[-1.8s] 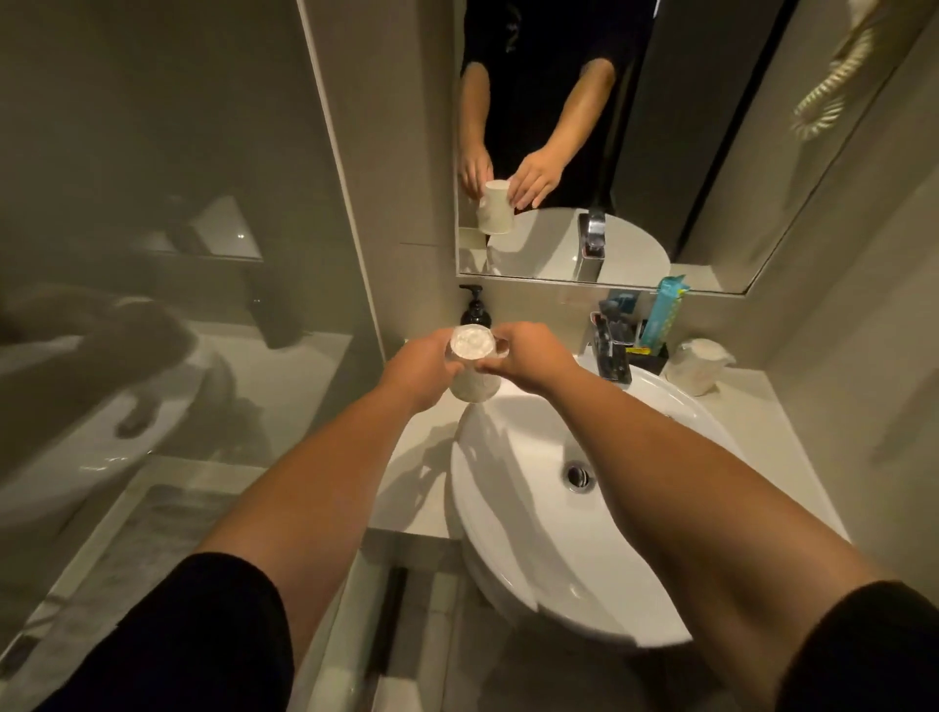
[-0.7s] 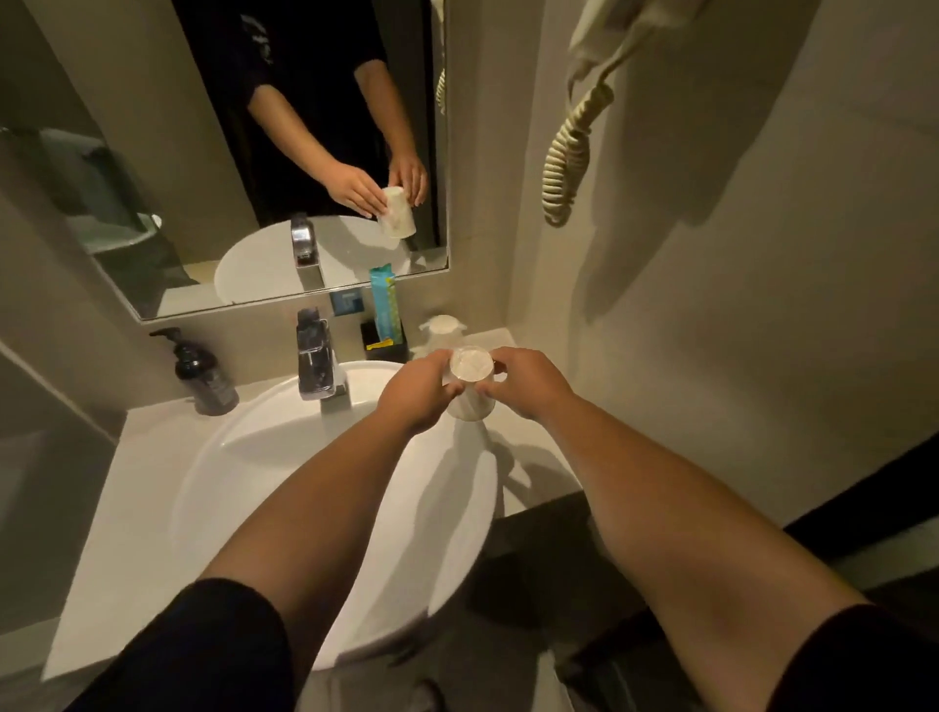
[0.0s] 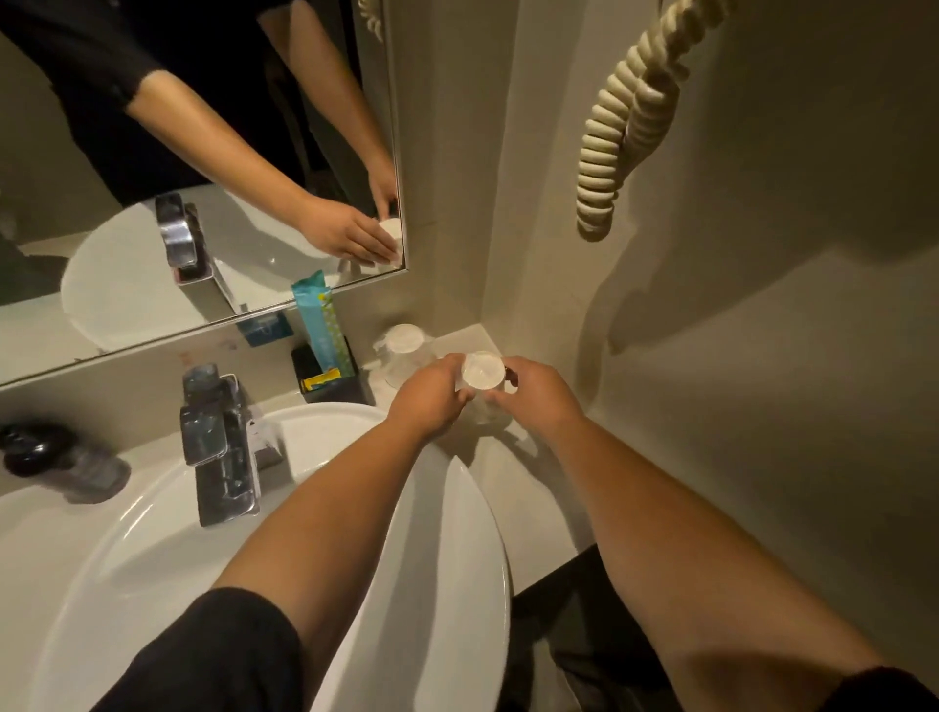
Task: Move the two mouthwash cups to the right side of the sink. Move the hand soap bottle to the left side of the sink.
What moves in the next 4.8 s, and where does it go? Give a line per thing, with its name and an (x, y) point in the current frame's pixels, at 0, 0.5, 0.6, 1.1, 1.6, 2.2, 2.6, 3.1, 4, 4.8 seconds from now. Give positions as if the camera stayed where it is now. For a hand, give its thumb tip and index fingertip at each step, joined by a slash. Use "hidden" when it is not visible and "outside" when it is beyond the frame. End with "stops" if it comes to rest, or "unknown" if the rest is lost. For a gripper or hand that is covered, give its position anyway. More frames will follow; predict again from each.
left hand: (471, 389)/(466, 358) (470, 375)/(470, 349) (471, 374)/(469, 347) (468, 378)/(459, 356) (432, 433)/(418, 397) (373, 581)/(333, 553) outside outside outside (36, 470)/(27, 447)
right hand: (487, 395)/(493, 367) (477, 376)/(486, 360) (480, 376)/(489, 361) (484, 383)/(498, 366) (461, 422)/(476, 370) (420, 564)/(415, 481) outside/(254, 621) outside/(78, 633) (45, 545)/(75, 481) (62, 464)/(75, 419)

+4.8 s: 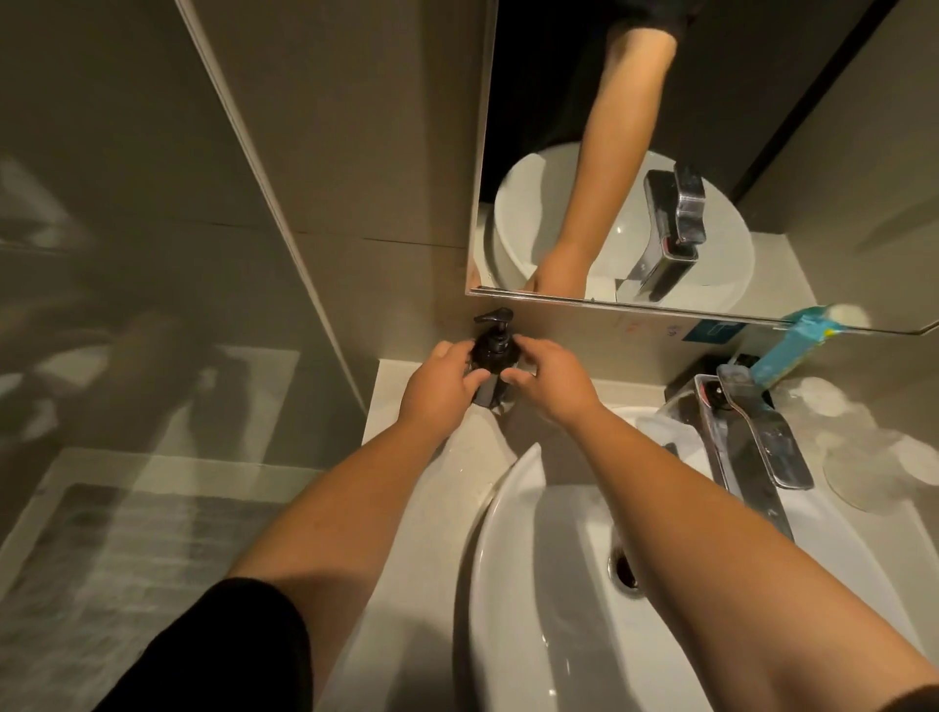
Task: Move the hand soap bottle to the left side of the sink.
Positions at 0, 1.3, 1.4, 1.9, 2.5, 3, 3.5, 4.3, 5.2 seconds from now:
dark pump soap bottle: (493, 363) (495, 366) (498, 365) (504, 362) (530, 364) (579, 370) stops
left hand: (483, 368)/(474, 342) (459, 368)/(476, 331) (465, 369)/(476, 334) (487, 366)/(482, 332) (515, 367)/(508, 332) (567, 372)/(560, 338) (570, 373)/(562, 338) (574, 372)/(564, 339) (549, 399)/(530, 352)
right hand: (503, 372)/(513, 335) (522, 377)/(510, 343) (525, 374)/(512, 342) (512, 376)/(515, 344) (539, 377)/(540, 351) (592, 383)/(593, 364) (595, 385)/(598, 363) (595, 384)/(599, 363) (584, 411)/(611, 379)

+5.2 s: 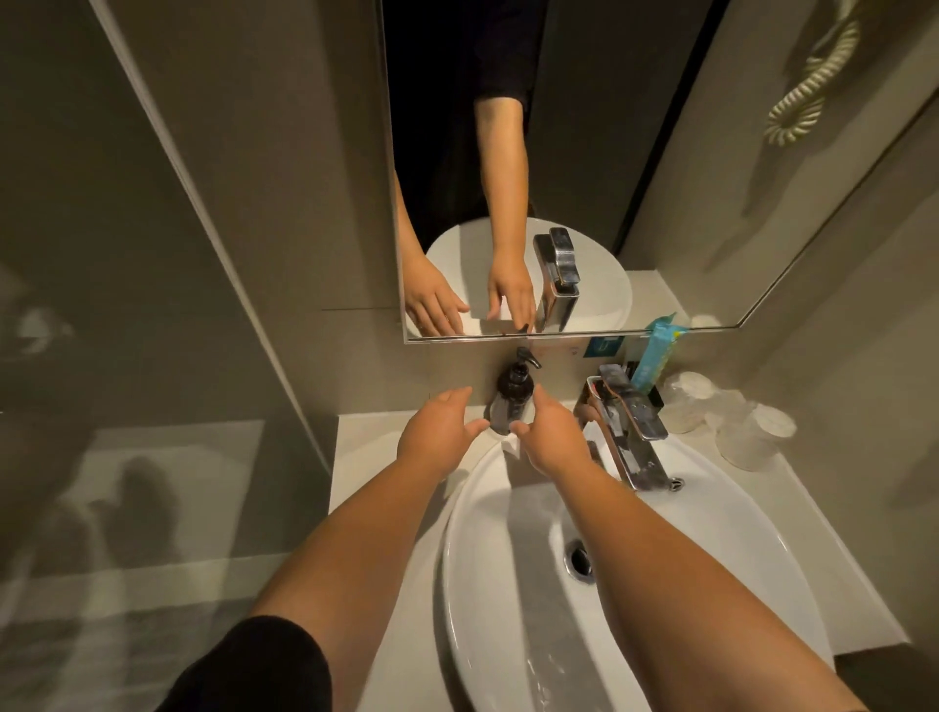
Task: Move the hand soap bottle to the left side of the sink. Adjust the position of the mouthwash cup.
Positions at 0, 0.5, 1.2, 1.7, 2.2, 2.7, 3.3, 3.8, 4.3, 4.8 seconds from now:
white plastic-wrapped paper cup: (685, 401) (685, 401) (685, 401) (685, 401) (685, 401) (685, 401) (685, 401) (694, 400) (690, 399) (716, 396)
left hand: (484, 416)/(465, 383) (495, 467)/(465, 427) (629, 704)/(571, 640) (722, 708)/(673, 637) (777, 666)/(731, 596) (764, 545)/(729, 494) (725, 479)/(698, 435) (700, 474)/(677, 433) stops
right hand: (514, 422)/(533, 394) (530, 467)/(544, 422) (682, 707)/(667, 624) (770, 692)/(768, 614) (818, 662)/(825, 596) (809, 545)/(809, 504) (756, 466)/(753, 433) (709, 406)/(697, 367) (695, 401)/(679, 385) (717, 404)/(692, 371)

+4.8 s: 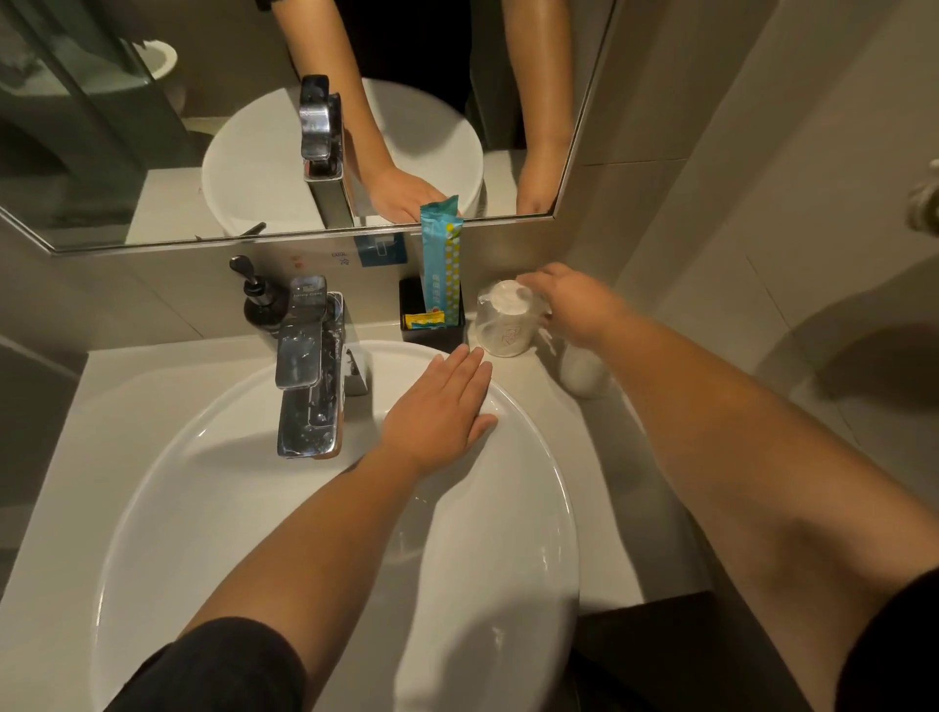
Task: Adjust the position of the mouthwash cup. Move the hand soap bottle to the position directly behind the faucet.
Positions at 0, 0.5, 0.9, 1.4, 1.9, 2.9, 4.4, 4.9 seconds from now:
white plastic-wrapped paper cup: (582, 370) (590, 360) (576, 330) (572, 312) (580, 304) stops
left hand: (494, 410)/(482, 360) (496, 411)/(482, 361) (497, 410)/(483, 360) (496, 411)/(485, 359) (494, 411)/(482, 360) (494, 412)/(483, 366) (450, 490)/(421, 432) (382, 626)/(335, 569)
right hand: (545, 321)/(520, 279) (613, 360)/(605, 339) (601, 337)/(598, 307) (601, 315)/(592, 285) (562, 306)/(551, 256) (465, 323)/(461, 329) (500, 458)/(520, 399) (431, 601)/(445, 516)

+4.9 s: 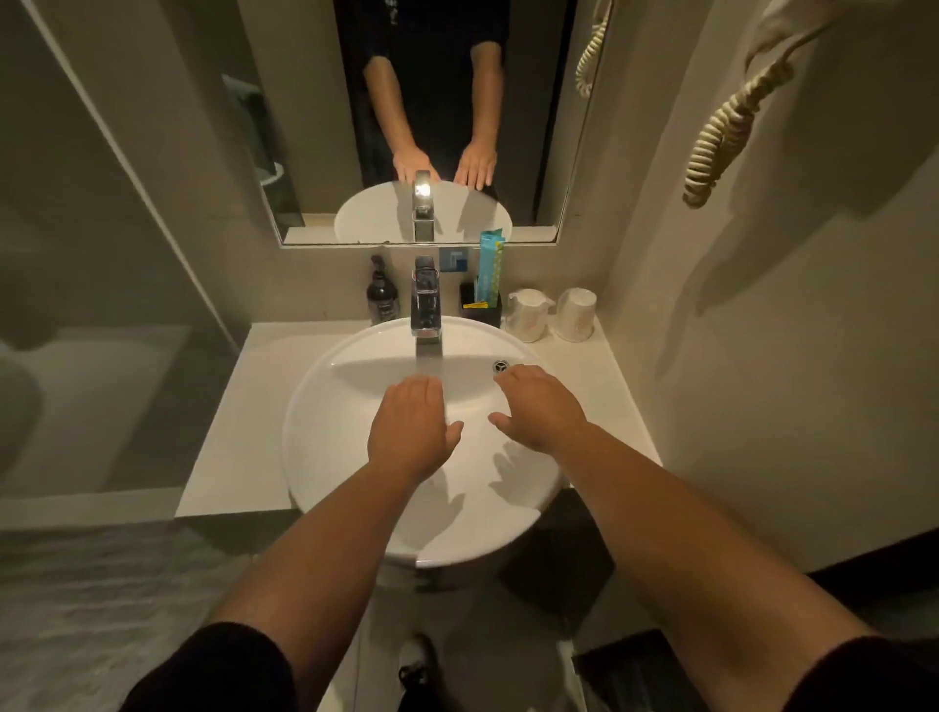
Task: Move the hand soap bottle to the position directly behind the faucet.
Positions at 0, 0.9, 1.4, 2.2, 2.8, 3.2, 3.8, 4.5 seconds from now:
left hand: (461, 420)/(436, 391) (330, 362)/(310, 330) (346, 316)/(327, 289) (383, 298)/(364, 283) (377, 294)/(366, 283) (378, 294)/(368, 283) (377, 294)/(368, 282) (367, 297)/(350, 284)
right hand: (486, 414)/(495, 376) (350, 361)/(363, 341) (361, 267)/(367, 265) (386, 267)/(396, 274) (376, 264)/(385, 272) (373, 263)/(384, 275) (372, 264)/(380, 273) (379, 254)/(395, 264)

